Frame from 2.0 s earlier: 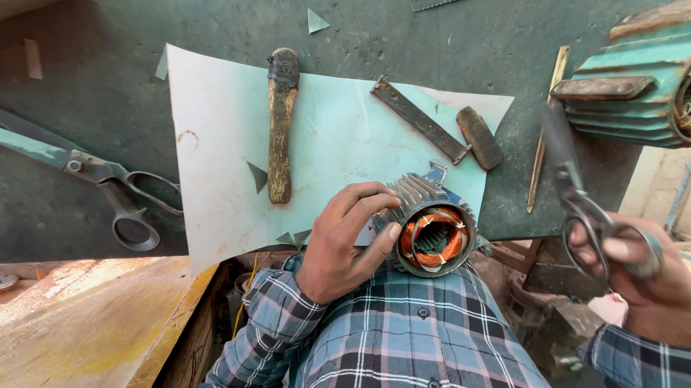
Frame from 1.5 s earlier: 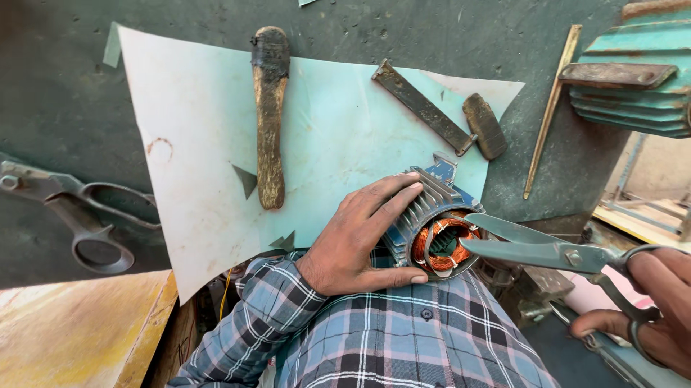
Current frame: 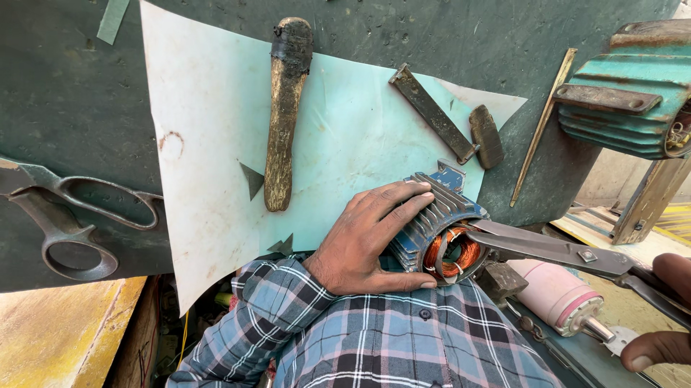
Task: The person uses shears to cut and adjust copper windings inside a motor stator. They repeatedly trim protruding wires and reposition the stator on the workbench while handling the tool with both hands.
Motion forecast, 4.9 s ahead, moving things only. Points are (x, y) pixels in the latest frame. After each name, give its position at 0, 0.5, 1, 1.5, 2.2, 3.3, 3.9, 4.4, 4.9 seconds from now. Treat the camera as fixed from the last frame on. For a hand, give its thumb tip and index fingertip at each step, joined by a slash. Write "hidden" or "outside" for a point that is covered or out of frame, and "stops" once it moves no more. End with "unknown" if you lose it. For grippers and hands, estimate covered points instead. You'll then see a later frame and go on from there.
small blue motor stator with copper windings: (443, 232) (442, 237) (457, 250) (487, 250) (464, 227) (480, 228) (485, 232) (478, 236) (466, 235)
dark metal shears: (587, 257) (584, 240) (536, 244) (543, 258) (560, 284) (592, 212) (545, 163) (552, 173) (552, 173)
long thin wooden stick: (543, 125) (543, 125) (543, 125) (543, 125) (543, 125) (543, 125) (543, 125) (556, 176) (605, 278)
left hand: (432, 290)/(430, 195) (430, 290)/(427, 200) (427, 289)/(447, 221) (467, 296)/(468, 251) (459, 293)/(462, 275) (478, 255)/(512, 232) (471, 243)/(516, 223) (438, 246)/(487, 231) (451, 299)/(483, 214)
right hand: (622, 341)/(636, 292) (592, 322)/(607, 291) (520, 285)/(549, 268) (538, 309)/(581, 288) (578, 315)/(591, 306) (560, 257)/(576, 253) (548, 192)/(558, 186) (533, 222)/(521, 204) (511, 278)/(526, 251)

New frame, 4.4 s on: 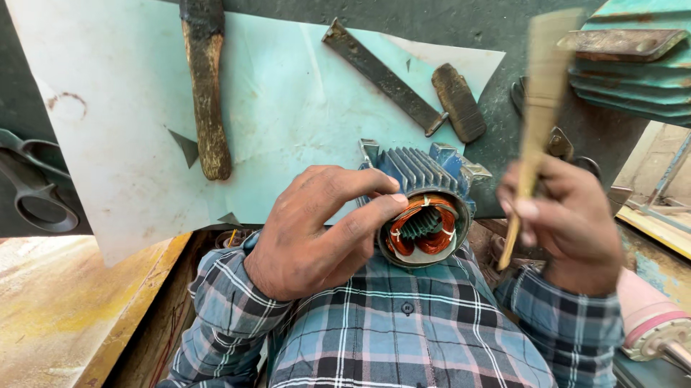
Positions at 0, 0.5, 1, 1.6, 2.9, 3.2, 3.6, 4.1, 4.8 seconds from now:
small blue motor stator with copper windings: (419, 211) (422, 214) (422, 213) (425, 215) (422, 223) (422, 228) (420, 232) (418, 219) (417, 207)
dark metal shears: (555, 139) (555, 139) (555, 139) (555, 139) (555, 139) (555, 139) (552, 151) (642, 254) (529, 299)
long thin wooden stick: (533, 140) (543, 257) (540, 223) (542, 251) (568, 113) (474, 89) stops
left hand: (368, 221)/(401, 199) (404, 285)/(422, 185) (402, 277)/(415, 178) (404, 279)/(415, 179) (397, 284)/(415, 192) (401, 307)/(401, 214) (406, 297)/(406, 262) (398, 276)/(397, 266) (400, 264)/(395, 245)
right hand: (517, 200)/(507, 180) (460, 262)/(483, 230) (428, 259)/(447, 226) (442, 262)/(455, 243) (544, 166)/(560, 153) (548, 200)/(579, 186) (547, 211)/(573, 200) (578, 323)/(585, 299) (569, 328)/(578, 302)

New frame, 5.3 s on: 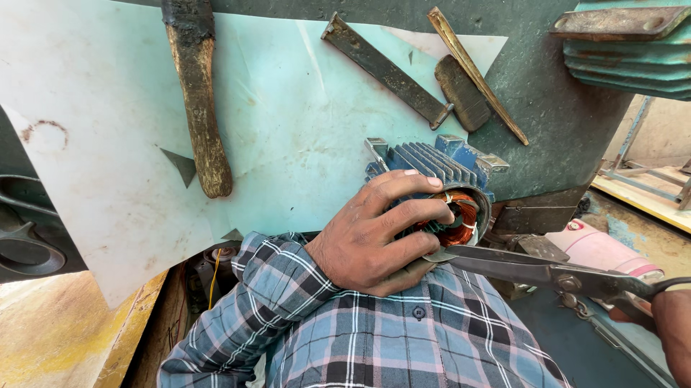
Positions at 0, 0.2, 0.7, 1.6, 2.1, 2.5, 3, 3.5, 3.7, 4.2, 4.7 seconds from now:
small blue motor stator with copper windings: (445, 200) (443, 199) (441, 201) (440, 200) (436, 197) (433, 196) (439, 201) (435, 228) (425, 217) (436, 274) (430, 273)
dark metal shears: (568, 281) (574, 280) (564, 283) (559, 281) (546, 261) (541, 251) (584, 250) (550, 287) (547, 261) (542, 240) (673, 256)
left hand: (437, 267)/(432, 246) (438, 265)/(437, 253) (436, 268)/(439, 249) (434, 268)/(429, 252) (438, 258)/(429, 246) (438, 263)/(429, 247) (441, 273)/(433, 247) (411, 201)/(421, 147) (380, 200)/(374, 136) (387, 314)/(329, 238) (389, 286)/(363, 250)
right hand: (572, 270)/(578, 244) (558, 256)/(565, 231) (537, 241)/(548, 216) (532, 228)/(541, 203) (535, 222)/(544, 196) (536, 215)/(543, 191) (542, 226)/(542, 200) (483, 291)/(482, 267) (491, 250)/(478, 234) (496, 283)/(479, 179) (557, 258)/(632, 236)

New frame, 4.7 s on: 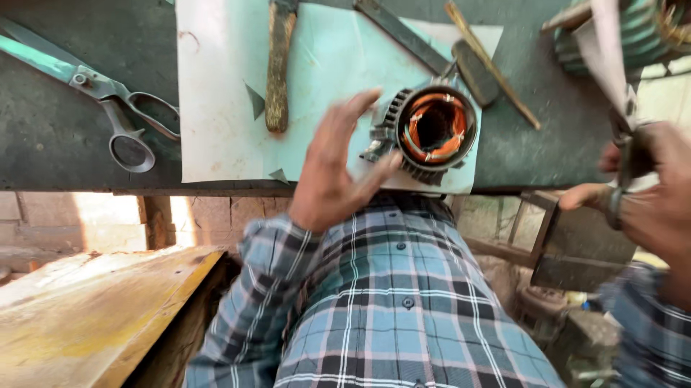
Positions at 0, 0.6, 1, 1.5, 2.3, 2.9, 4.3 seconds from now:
small blue motor stator with copper windings: (429, 130) (424, 153) (424, 160) (425, 164) (422, 161) (423, 152) (408, 114)
dark metal shears: (624, 113) (545, 162) (535, 156) (531, 161) (523, 168) (548, 196) (462, 242)
left hand: (399, 160)/(378, 95) (432, 120)/(433, 115) (434, 133)/(436, 124) (437, 132)/(435, 125) (435, 130)/(435, 123) (423, 132)/(434, 116) (404, 117)/(407, 104)
right hand: (563, 200)/(624, 165) (563, 219)/(614, 215) (577, 203)/(634, 212) (573, 202)/(639, 207) (630, 225)/(627, 241) (550, 297)/(578, 263) (454, 275)/(489, 307)

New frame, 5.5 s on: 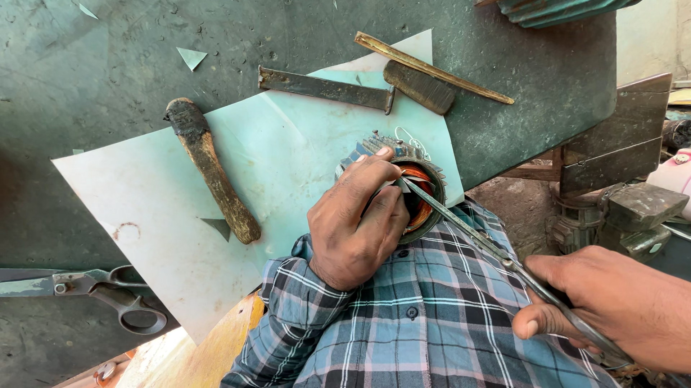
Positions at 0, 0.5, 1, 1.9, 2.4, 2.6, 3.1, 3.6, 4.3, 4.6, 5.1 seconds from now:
small blue motor stator with copper windings: (403, 193) (402, 192) (399, 191) (406, 186) (406, 176) (406, 175) (406, 173) (410, 170) (421, 167) (417, 163) (422, 159)
dark metal shears: (505, 259) (504, 253) (504, 248) (529, 180) (510, 192) (504, 188) (518, 167) (530, 149) (512, 117) (494, 107) (492, 92)
left hand: (400, 194)/(395, 185) (398, 195)/(394, 187) (396, 197)/(393, 190) (402, 219)/(388, 196) (412, 209)/(399, 191) (416, 211)/(402, 191) (410, 208)/(398, 192) (412, 210)/(400, 195) (423, 236)/(407, 214) (435, 234)/(411, 209) (437, 231)/(417, 207)
right hand: (513, 318)/(558, 310) (517, 316)/(558, 308) (522, 315)/(557, 300) (542, 242)/(590, 211) (504, 255)/(556, 227) (499, 250)/(546, 226) (526, 233)/(576, 192) (607, 189)/(618, 167) (570, 146)/(597, 107) (564, 134)/(584, 93) (560, 109)/(584, 67)

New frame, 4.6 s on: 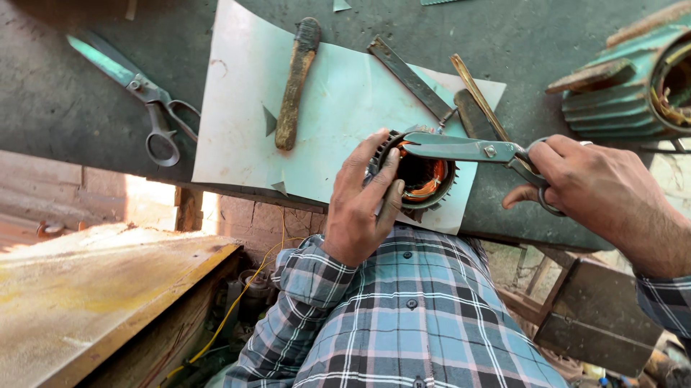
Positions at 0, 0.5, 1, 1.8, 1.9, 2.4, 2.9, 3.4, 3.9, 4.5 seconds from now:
small blue motor stator with copper windings: (416, 172) (420, 173) (428, 169) (435, 161) (437, 161) (437, 169) (442, 158) stops
dark metal shears: (490, 151) (495, 148) (500, 121) (511, 94) (520, 85) (536, 139) (582, 110) (560, 83) (554, 87) (517, 93)
left hand: (400, 185)/(397, 150) (402, 187)/(401, 155) (404, 184)/(392, 154) (406, 181)/(391, 148) (407, 181)/(393, 149) (414, 187)/(405, 154) (379, 178)/(374, 155) (337, 171)/(330, 160) (337, 170)/(331, 162) (340, 170)/(335, 164)
right hand: (527, 197)/(553, 172) (534, 186)/(563, 165) (552, 162)/(575, 115) (592, 125)/(590, 81) (595, 130)/(591, 83) (569, 204)/(603, 156) (621, 173)/(678, 122) (663, 113)/(653, 48) (671, 107)/(658, 28) (620, 120)/(623, 36)

